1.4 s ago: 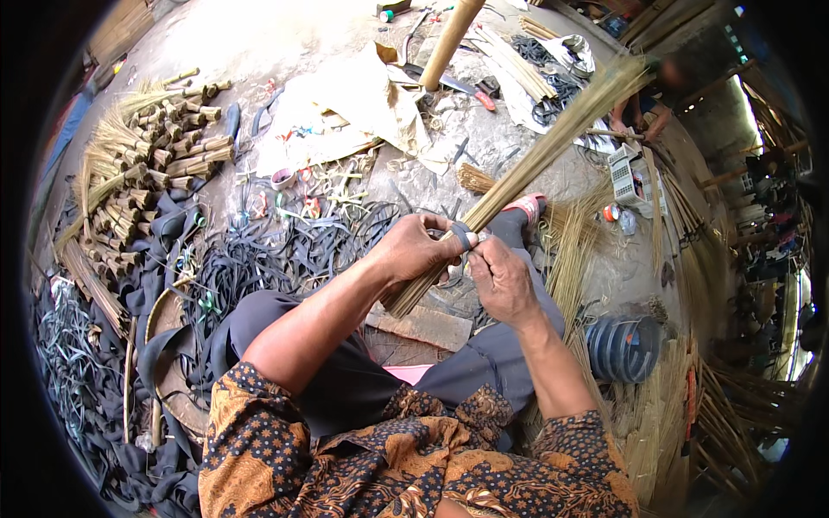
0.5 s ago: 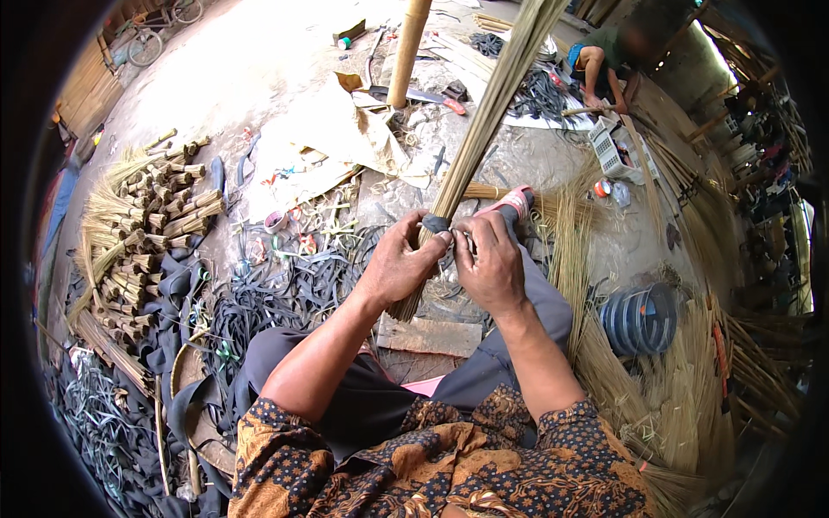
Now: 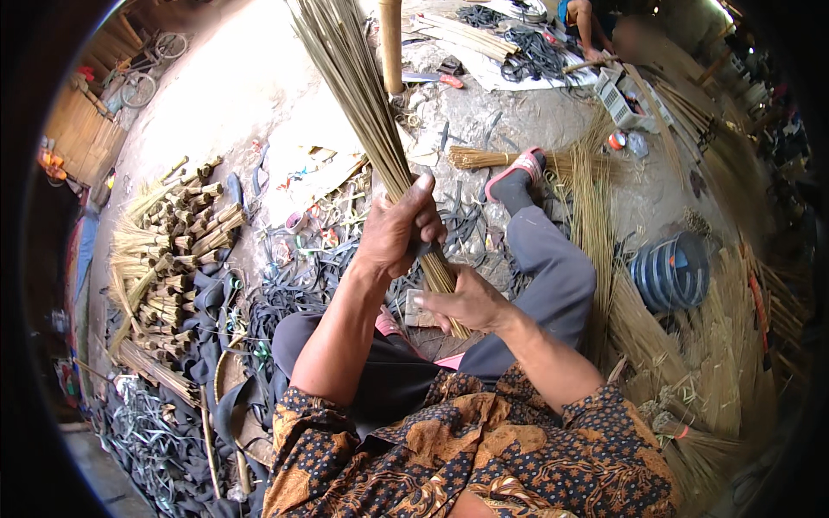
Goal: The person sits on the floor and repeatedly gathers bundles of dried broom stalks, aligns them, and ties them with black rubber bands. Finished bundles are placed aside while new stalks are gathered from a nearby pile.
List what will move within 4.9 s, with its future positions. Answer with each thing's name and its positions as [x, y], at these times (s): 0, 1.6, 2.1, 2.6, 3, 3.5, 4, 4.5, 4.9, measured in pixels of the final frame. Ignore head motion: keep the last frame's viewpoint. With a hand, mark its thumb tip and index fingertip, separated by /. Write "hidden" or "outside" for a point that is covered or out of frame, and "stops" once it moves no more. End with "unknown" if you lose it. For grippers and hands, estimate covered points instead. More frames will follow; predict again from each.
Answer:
bundle of dried broom stalks: [378, 145] [416, 146] [415, 194] [228, 172] [156, 241] hidden hidden hidden hidden
black rubber strip: [422, 246] [487, 261] hidden hidden hidden hidden hidden hidden hidden
bundle of dried broom stalks: [592, 231] [592, 231] [592, 231] [592, 231] [592, 231] [592, 231] [630, 248] [617, 240] [625, 241]
left hand: [425, 174]/[421, 197] [462, 178]/[454, 192] [461, 285]/[452, 278] [261, 203]/[257, 200] [202, 220]/[207, 220] [316, 222]/[309, 228] [296, 221]/[291, 224] stops
right hand: [415, 302]/[426, 301] [553, 294]/[565, 278] [559, 293]/[565, 278] [567, 290]/[570, 279] [572, 287]/[574, 276] [607, 304]/[613, 309] [575, 305]/[599, 310] [574, 301]/[582, 303] [578, 298]/[585, 306]

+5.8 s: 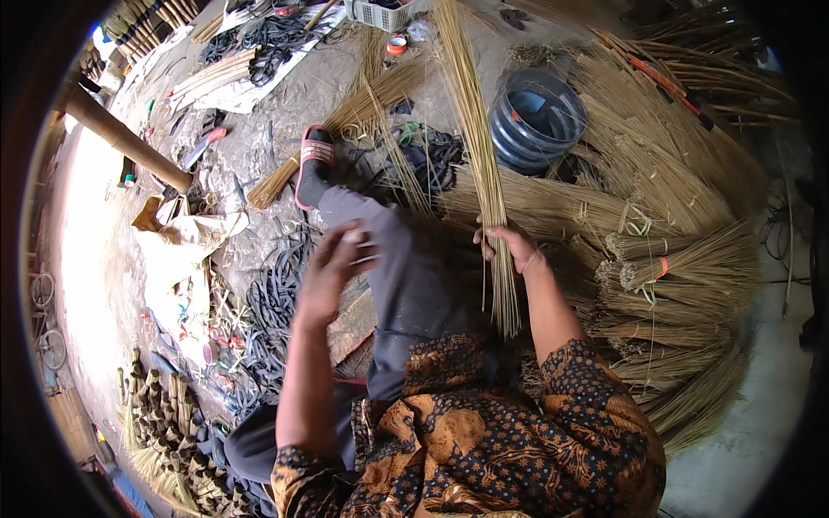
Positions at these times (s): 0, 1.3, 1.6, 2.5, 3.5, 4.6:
bundle of dried broom stalks: [483, 168] [187, 269] [187, 245] [245, 230] [246, 261] [255, 266]
left hand: [354, 238]/[359, 227] [207, 254]/[223, 281] [233, 253]/[238, 276] [323, 292]/[314, 282] [343, 296]/[332, 279] [341, 292]/[339, 283]
right hand: [488, 229]/[477, 224] [422, 233]/[423, 230] [434, 166]/[437, 172] [219, 295]/[214, 282] [252, 322]/[248, 313] [275, 316]/[271, 312]

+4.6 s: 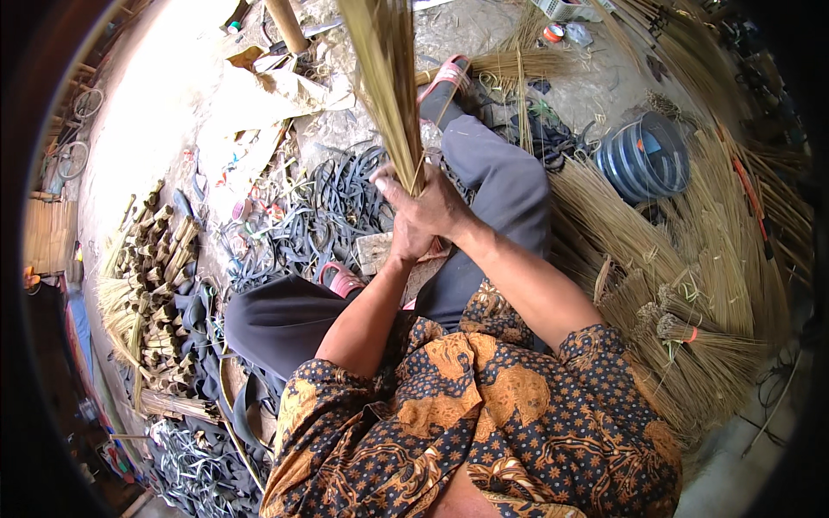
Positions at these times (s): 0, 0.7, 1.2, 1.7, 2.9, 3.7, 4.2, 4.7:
bundle of dried broom stalks: [399, 123] [482, 101] [459, 86] [449, 101] [435, 50] [242, 139] [252, 130] [244, 142]
left hand: [436, 203]/[436, 194] [456, 231]/[444, 228] [466, 212]/[456, 209] [471, 222]/[462, 224] [425, 211]/[416, 207] [276, 167]/[260, 183] [273, 163]/[262, 172] [271, 171]/[260, 180]
right hand: [381, 183]/[376, 178] [434, 121]/[425, 119] [416, 137]/[409, 136] [423, 132]/[415, 136] [390, 127]/[384, 139] [387, 215]/[392, 227] [396, 212]/[392, 208] [419, 232]/[406, 227]

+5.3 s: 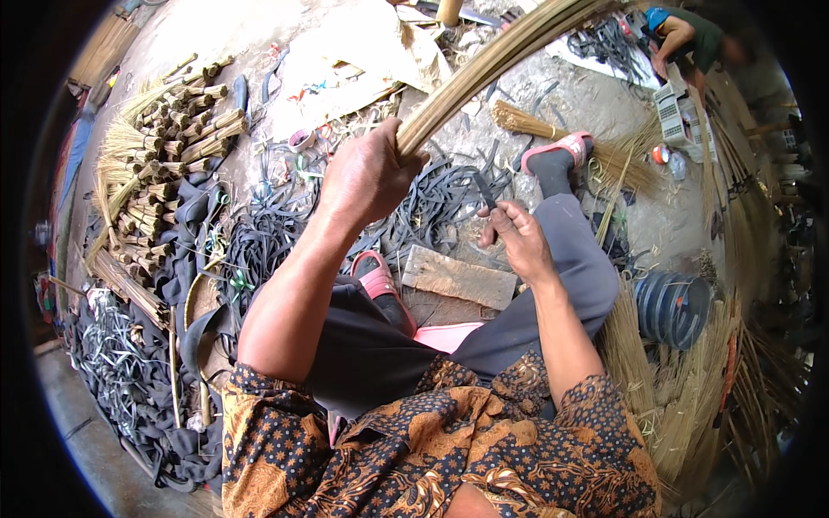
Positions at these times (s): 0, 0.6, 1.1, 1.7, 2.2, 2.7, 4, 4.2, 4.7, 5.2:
bundle of dried broom stalks: [447, 101] [556, 142] [577, 197] [579, 171] [556, 140] [598, 201] [563, 166] [547, 143] [592, 186] [587, 179]
black rubber strip: [486, 194] [466, 177] [485, 234] [468, 195] [468, 194] [493, 234] [488, 213] [488, 218] [496, 228] [485, 224]
left hand: [424, 158]/[403, 145] [454, 188]/[447, 143] [490, 288]/[480, 272] [472, 227]/[455, 225] [454, 193]/[443, 184] [496, 280]/[478, 267] [489, 220]/[461, 224] [491, 204]/[464, 221] [512, 248]/[489, 245] [494, 239]/[470, 223]
right hand: [491, 213]/[478, 218] [473, 187]/[463, 209] [510, 247]/[514, 243] [481, 202]/[486, 196] [476, 231]/[464, 236] [525, 252]/[526, 250] [523, 258]/[510, 279] [531, 292]/[520, 304] [527, 245]/[524, 231] [505, 220]/[509, 210]

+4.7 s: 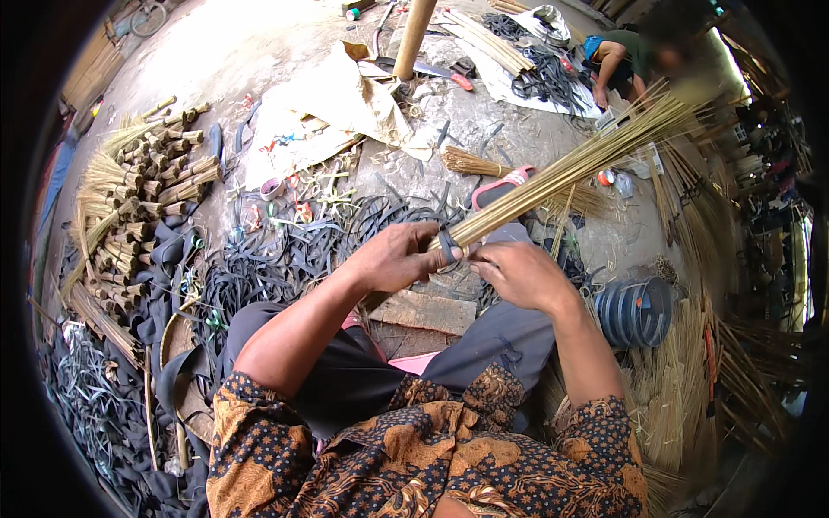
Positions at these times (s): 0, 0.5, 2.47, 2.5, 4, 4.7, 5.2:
bundle of dried broom stalks: [525, 198] [522, 196] [430, 133] [428, 129] [415, 192] [383, 192] [403, 167]
left hand: [461, 257]/[443, 261] [447, 257]/[426, 248] [484, 184]/[466, 199] [477, 172]/[462, 187] [460, 275]/[449, 278] [432, 289]/[427, 280] [458, 257]/[448, 246]
right hand: [476, 258]/[472, 247] [453, 237]/[456, 228] [419, 310]/[429, 304] [427, 299]/[439, 292] [534, 305]/[535, 300] [526, 301]/[531, 297] [441, 312]/[445, 294]

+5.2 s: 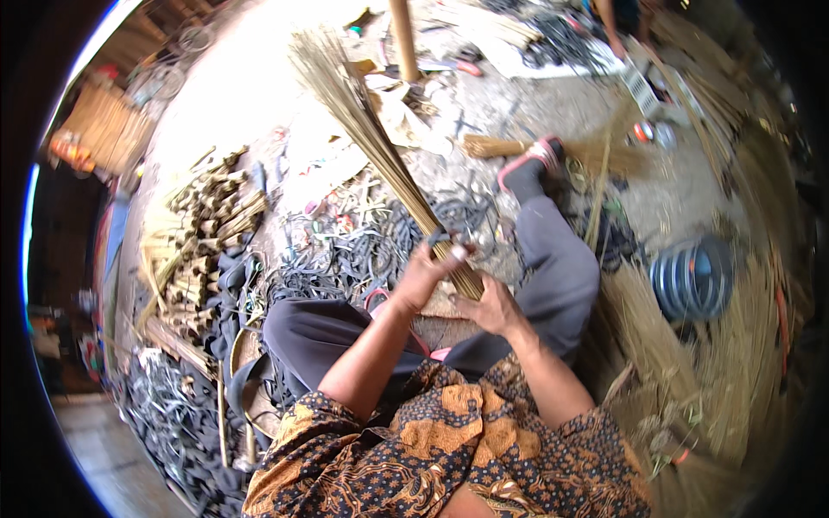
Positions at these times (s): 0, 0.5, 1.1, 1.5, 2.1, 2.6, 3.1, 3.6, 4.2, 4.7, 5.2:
bundle of dried broom stalks: [392, 168] [170, 180] hidden hidden hidden hidden hidden hidden hidden hidden hidden
bundle of greenish broom stalks: hidden hidden hidden hidden outside outside outside [727, 433] [525, 142] [644, 210] [569, 208]
pale straw tie: hidden hidden hidden hidden hidden hidden hidden [651, 427] [522, 327] [629, 210] hidden
left hand: [457, 243]/[454, 233] [189, 195]/[195, 208] [307, 150]/[313, 154] [351, 161]/[353, 164] [401, 148]/[398, 152] [405, 149]/[402, 155] [399, 151]/[397, 157] [492, 170]/[498, 160] [547, 132]/[536, 150] [570, 284]/[580, 210] [323, 192]/[324, 179]
right hand: [455, 299]/[463, 281] [493, 294]/[497, 279] [543, 279]/[540, 271] [629, 356]/[627, 352] outside outside outside [646, 419]/[664, 408] [505, 330]/[529, 298] [598, 199]/[600, 194] [733, 325]/[725, 311]

